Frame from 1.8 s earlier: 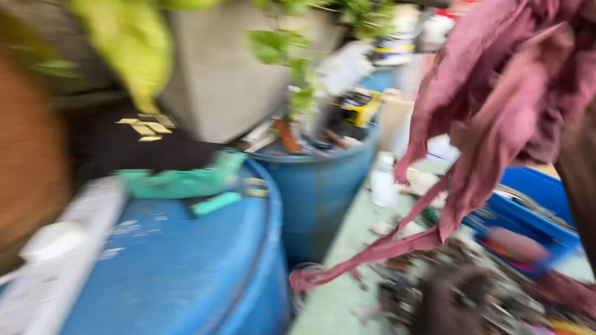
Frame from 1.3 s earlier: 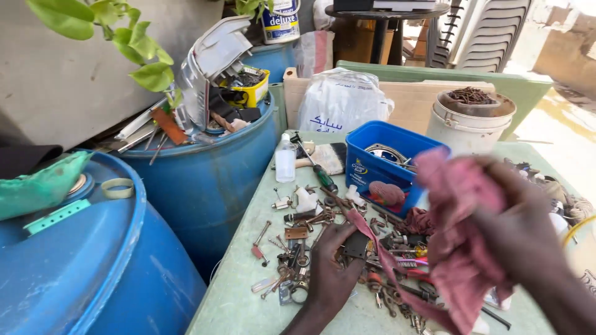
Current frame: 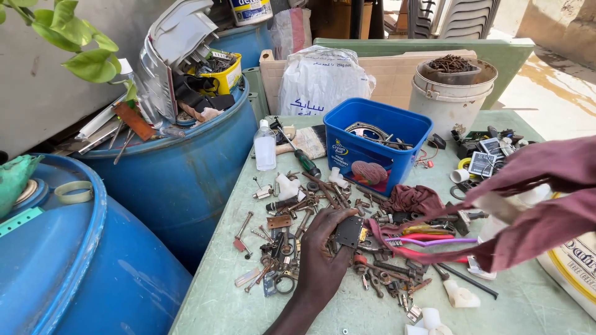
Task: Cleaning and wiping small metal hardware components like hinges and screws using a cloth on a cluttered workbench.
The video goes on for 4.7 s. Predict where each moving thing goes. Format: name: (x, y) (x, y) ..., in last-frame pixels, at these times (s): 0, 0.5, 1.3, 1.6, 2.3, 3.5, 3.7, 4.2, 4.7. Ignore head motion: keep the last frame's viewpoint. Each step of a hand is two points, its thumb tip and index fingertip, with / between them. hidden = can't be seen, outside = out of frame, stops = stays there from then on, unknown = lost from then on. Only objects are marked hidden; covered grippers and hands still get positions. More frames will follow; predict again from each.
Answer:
pink cloth rag: (540, 205) (492, 255) (389, 260) (410, 258) (405, 265) (418, 262) (433, 263) (455, 257) (455, 257)
small black drawer lock: (351, 233) (342, 229) (355, 238) (354, 238) (368, 247) (373, 243) (355, 229) (360, 233) (361, 234)
left hand: (345, 245)/(358, 211) (353, 232)/(359, 207) (358, 242)/(369, 228) (354, 241)/(376, 243) (362, 240)/(371, 253) (366, 243)/(376, 225) (351, 234)/(355, 217) (354, 239)/(355, 216) (356, 242)/(353, 216)
right hand: (504, 213)/(454, 211) (490, 205)/(471, 200) (368, 247)/(359, 241) (394, 225)/(387, 219) (383, 231)/(374, 238) (403, 219)/(397, 211) (416, 220)/(412, 213) (367, 248)/(375, 269) (369, 247)/(380, 272)

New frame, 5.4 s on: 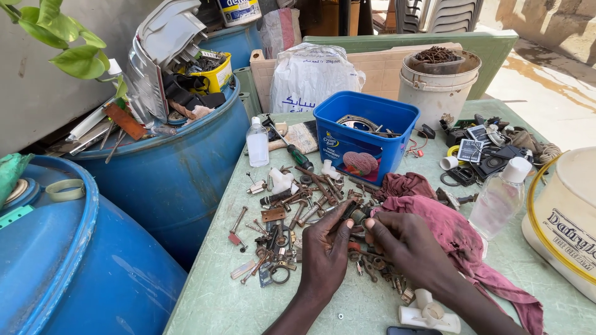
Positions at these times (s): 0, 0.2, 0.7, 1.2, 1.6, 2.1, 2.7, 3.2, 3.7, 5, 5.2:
right hand: (365, 222)/(374, 250) (370, 222)/(369, 245) (361, 226)/(371, 252) (358, 234)/(374, 243) (361, 231)/(362, 237) (364, 234)/(369, 238) (356, 235)/(361, 249) (357, 237)/(376, 235) (365, 225)/(367, 247) (358, 232)/(358, 250) (368, 237)/(376, 243)

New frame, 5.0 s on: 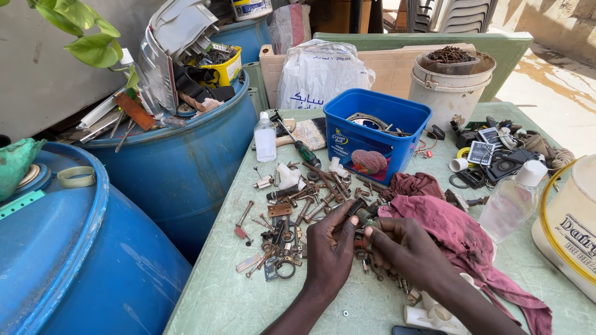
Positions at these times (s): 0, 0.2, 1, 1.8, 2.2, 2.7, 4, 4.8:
small black drawer lock: (360, 213) (363, 214) (361, 213) (362, 211) (364, 211) (359, 215) (356, 215) (339, 210)
left hand: (356, 217)/(353, 198) (359, 221)/(355, 202) (357, 219)/(357, 200) (358, 215)/(362, 200) (358, 216)/(360, 196) (357, 208)/(375, 206) (352, 207)/(367, 197) (329, 200)/(348, 205)
right hand: (366, 230)/(365, 248) (375, 235)/(383, 241) (370, 222)/(371, 253) (369, 235)/(387, 246) (370, 231)/(385, 243) (367, 235)/(377, 244) (361, 227)/(358, 259) (361, 225)/(362, 261)

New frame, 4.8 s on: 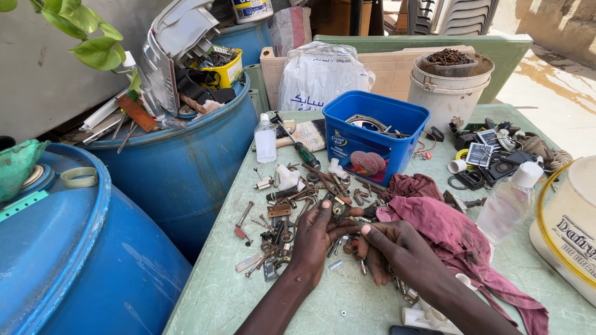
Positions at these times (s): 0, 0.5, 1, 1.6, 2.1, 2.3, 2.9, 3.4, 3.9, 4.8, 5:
small black drawer lock: (338, 209) (344, 213) (352, 215) (357, 213) (357, 215) (338, 212) (341, 210) (346, 210) (364, 212) (384, 203) (369, 216)
small metal key: (360, 223) (360, 225) (362, 227) (364, 223) (365, 225) (360, 226) (360, 222) (379, 207) (380, 209) hidden hidden
left hand: (328, 200)/(347, 205) (343, 206)/(361, 203) (347, 208)/(364, 203) (354, 208)/(369, 202) (352, 207)/(365, 203) (337, 202)/(344, 195) (333, 201)/(355, 203) (337, 204)/(356, 198) (358, 202)/(378, 194) (316, 193)/(356, 167) (316, 195)/(358, 168)
right hand: (359, 224)/(360, 260) (360, 226)/(362, 262) (361, 229)/(364, 263) (362, 225)/(362, 260) (363, 224)/(362, 256) (362, 225)/(361, 258) (363, 222)/(354, 256) (380, 215)/(363, 210) (380, 214)/(377, 223) (378, 232)/(368, 203) (371, 234)/(361, 209)

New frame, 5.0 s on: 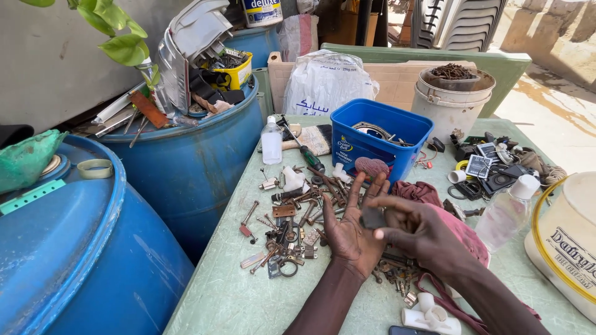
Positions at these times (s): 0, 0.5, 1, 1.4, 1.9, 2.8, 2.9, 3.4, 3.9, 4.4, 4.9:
small black drawer lock: (373, 217) (377, 213) (376, 213) (369, 227) (372, 228) (382, 203) (381, 211) (381, 206) (376, 211) (381, 211) (385, 208)
small metal key: hidden hidden hidden hidden hidden hidden hidden (425, 209) (399, 208) (395, 212) hidden
left hand: (323, 195)/(363, 171) (319, 196)/(361, 170) (319, 194)/(364, 171) (320, 195)/(365, 171) (321, 195)/(367, 174) (345, 193)/(385, 179) (370, 199)/(398, 193) (380, 201)/(374, 196) (367, 208)/(363, 202) (380, 204)/(378, 196) (382, 202)/(387, 194)
right hand: (375, 233)/(365, 210) (381, 239)/(371, 209) (376, 234)/(365, 208) (373, 241)/(362, 211) (373, 242)/(363, 210) (384, 223)/(373, 204) (385, 223)/(372, 206) (422, 216)/(408, 194) (400, 210)/(397, 200) (396, 212)/(393, 202) (395, 211)/(389, 202)

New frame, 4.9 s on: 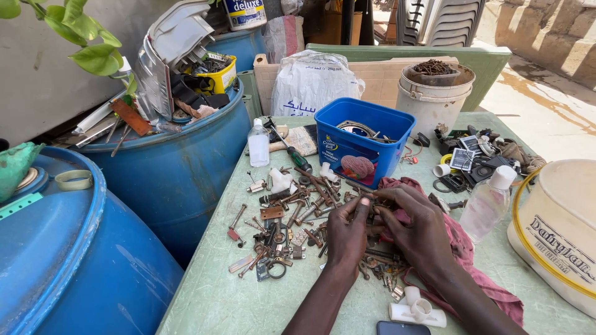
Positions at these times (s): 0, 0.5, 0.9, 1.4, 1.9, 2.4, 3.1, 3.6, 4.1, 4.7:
right hand: (379, 211)/(372, 202) (380, 216)/(376, 223) (377, 213)/(370, 223) (383, 214)/(381, 210) (378, 212)/(382, 219) (376, 211)/(375, 225) (385, 207)/(382, 227) (384, 210)/(376, 223) stops

